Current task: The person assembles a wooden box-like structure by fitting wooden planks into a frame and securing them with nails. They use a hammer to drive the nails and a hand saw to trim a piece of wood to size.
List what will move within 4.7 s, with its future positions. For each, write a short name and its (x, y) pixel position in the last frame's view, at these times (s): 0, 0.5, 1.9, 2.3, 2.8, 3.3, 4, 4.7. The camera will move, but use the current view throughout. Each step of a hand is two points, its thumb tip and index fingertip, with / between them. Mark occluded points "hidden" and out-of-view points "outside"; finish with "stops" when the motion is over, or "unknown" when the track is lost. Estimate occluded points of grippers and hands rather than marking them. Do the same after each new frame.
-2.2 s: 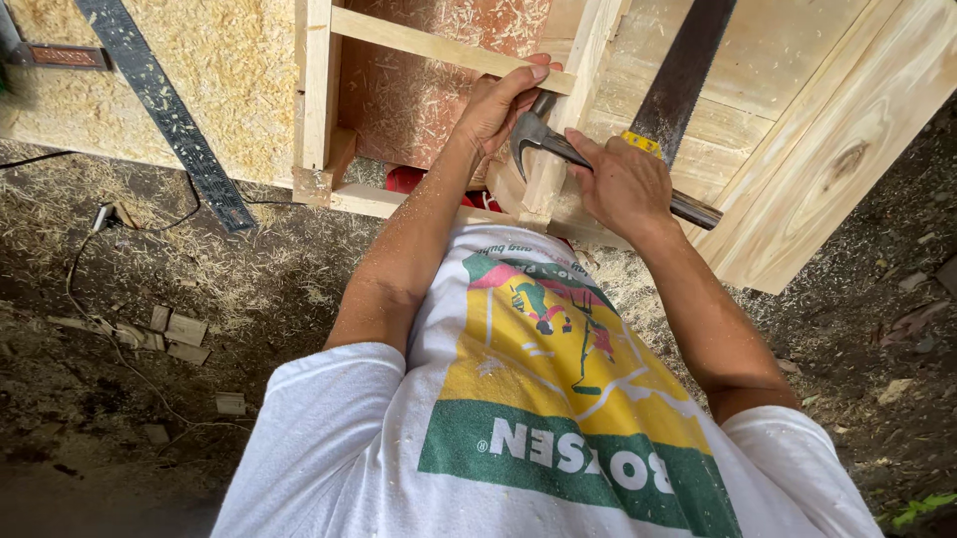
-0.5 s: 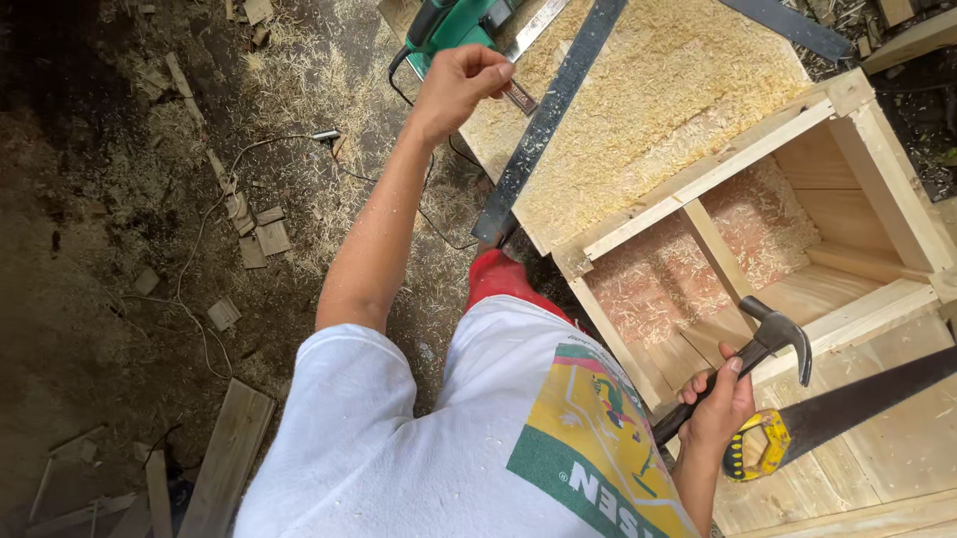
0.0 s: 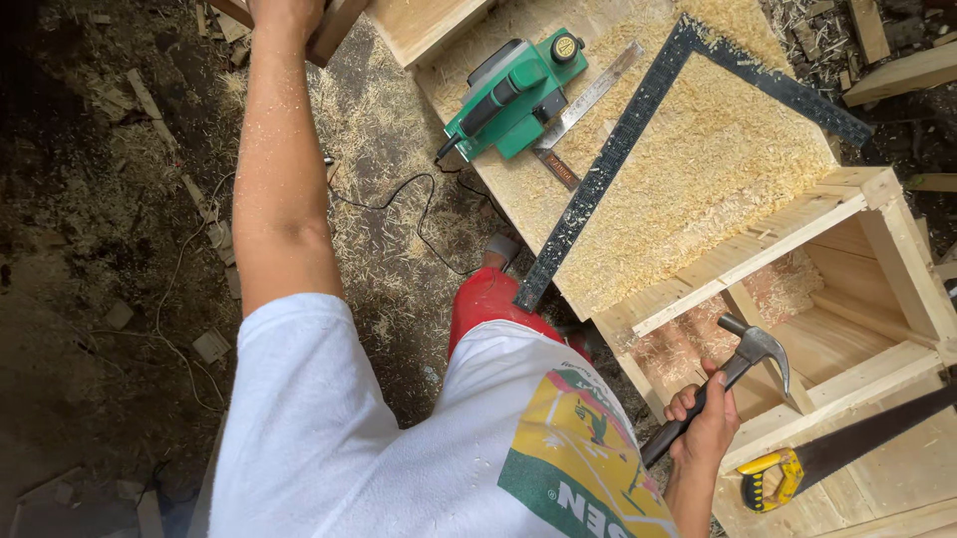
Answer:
claw hammer with black handle: (718, 384) (716, 407) outside (794, 528) outside outside (771, 518) (762, 481)
thin metal nail: hidden hidden (783, 416) (766, 403) (775, 414) (775, 414) hidden hidden
right hand: (723, 374)/(705, 363) (729, 388)/(712, 374) (803, 536)/outside (803, 524)/(824, 528) outside outside (784, 519)/(800, 516) (770, 476)/(797, 465)

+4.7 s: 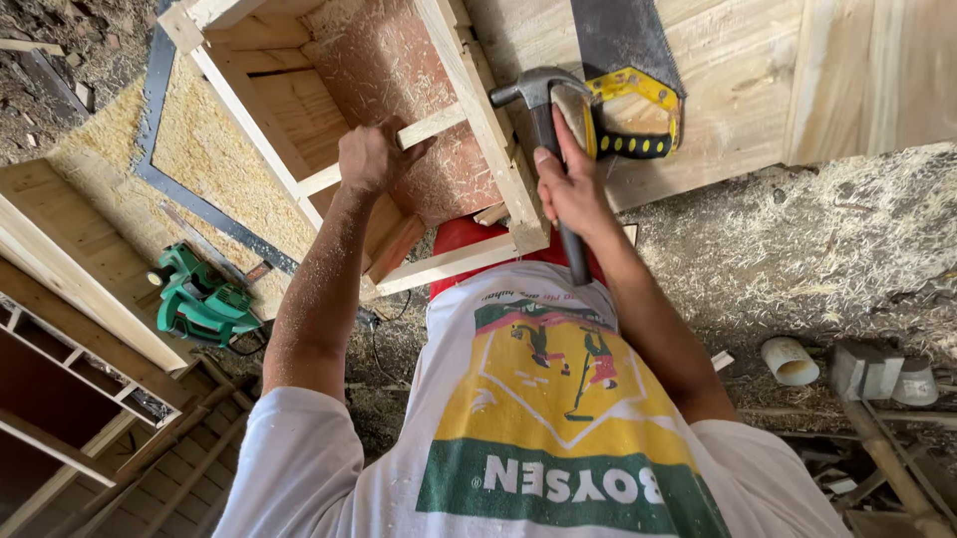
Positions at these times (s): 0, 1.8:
left hand: (432, 139)/(406, 136) (106, 369)/(105, 366)
right hand: (545, 158)/(558, 98) (529, 143)/(536, 135)

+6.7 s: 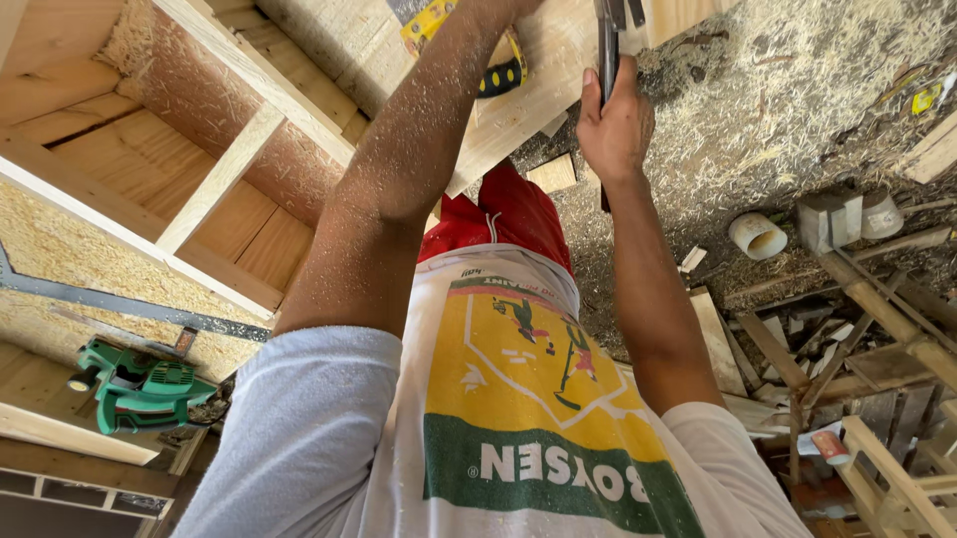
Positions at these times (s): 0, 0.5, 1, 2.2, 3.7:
claw hammer with black handle: (609, 82) (647, 120) (494, 152) (451, 110) (516, 77)
thin metal nail: hidden hidden hidden (344, 62) (390, 133)
right hand: (589, 68)/(601, 65) (620, 111)/(617, 107) (477, 142)/(467, 139) (443, 78)/(446, 13) (497, 27)/outside

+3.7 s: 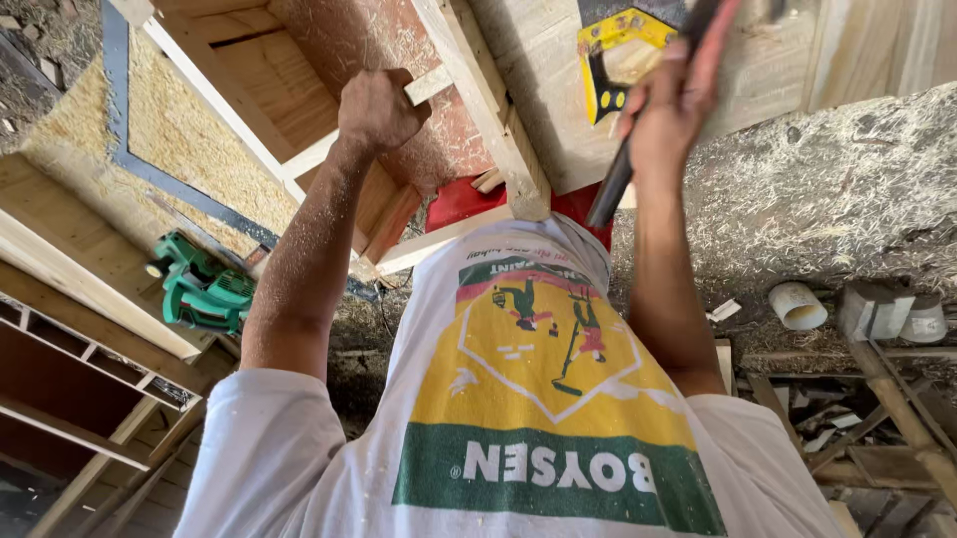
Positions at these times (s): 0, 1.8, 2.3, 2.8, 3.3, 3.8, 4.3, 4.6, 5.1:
claw hammer with black handle: (665, 97) (459, 164) (452, 218) (355, 191) (133, 208) (144, 231) (146, 224) (142, 212) (56, 230)
thin metal nail: hidden hidden hidden hidden (276, 153) (266, 158) (268, 155) (261, 162) (250, 182)
left hand: (418, 100)/(408, 99) (161, 373)/(167, 371) unknown
right hand: (667, 48)/outside (451, 183)/(474, 177) (422, 206)/(434, 206) (339, 195)/(367, 193) (148, 216)/(126, 186) (158, 236)/(152, 229) (158, 230)/(161, 223) (154, 223)/(158, 210) (89, 243)/(93, 223)

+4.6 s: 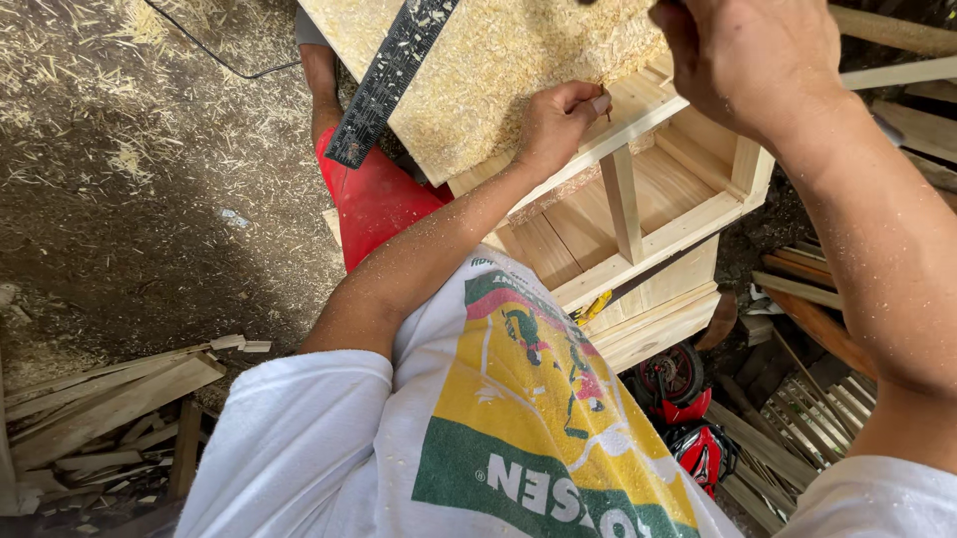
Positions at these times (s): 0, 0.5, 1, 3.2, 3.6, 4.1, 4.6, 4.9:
claw hammer with black handle: (685, 15) (817, 102) (743, 165) hidden (892, 22) outside (726, 92) (702, 105)
left hand: (606, 99)/(606, 96) (627, 183)/(597, 170) (622, 151)/(613, 133) (631, 150)/(626, 141) (634, 151)/(625, 141) (652, 187)/(624, 154) (650, 192)/(625, 148) (648, 195)/(627, 159)
right hand: (669, 39)/(659, 5) (763, 62)/(762, 53) (715, 162)/(727, 136) unknown

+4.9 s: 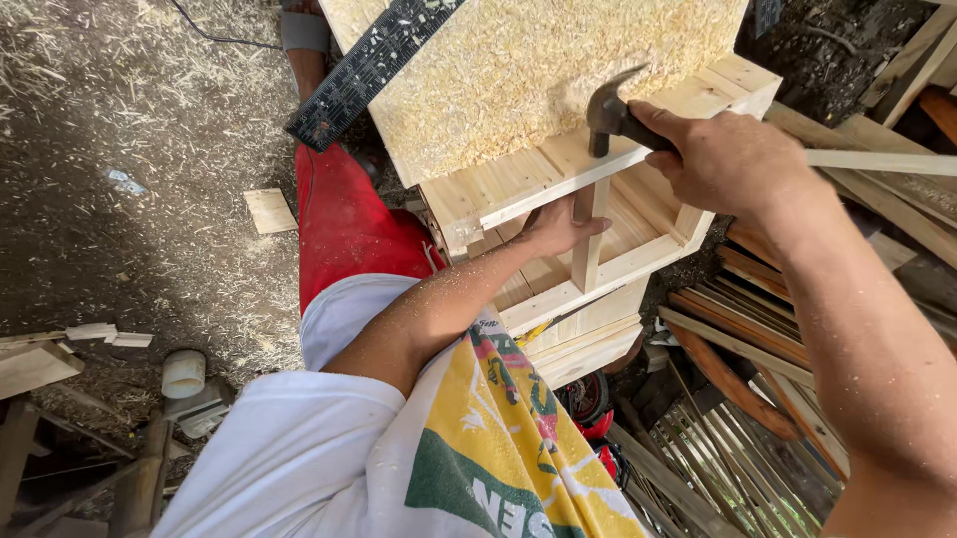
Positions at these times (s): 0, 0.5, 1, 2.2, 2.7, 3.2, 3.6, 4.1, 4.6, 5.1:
claw hammer with black handle: (695, 149) (675, 199) (594, 258) (632, 145) (648, 120) (691, 165) (727, 183) (740, 102) (737, 58) (725, 121)
thin metal nail: hidden hidden hidden hidden hidden hidden hidden (630, 127) (631, 124) (646, 117)
left hand: (607, 227)/(589, 188) (596, 223)/(580, 199) (590, 210)/(567, 198) unknown
right hand: (674, 113)/(669, 53) (644, 195)/(656, 172) (591, 259)/(605, 259) (641, 110)/(619, 109) (663, 83)/(636, 83) (691, 135)/(672, 142) (709, 188)/(734, 123) (704, 108)/(704, 33) (699, 73)/outside (713, 94)/(698, 30)

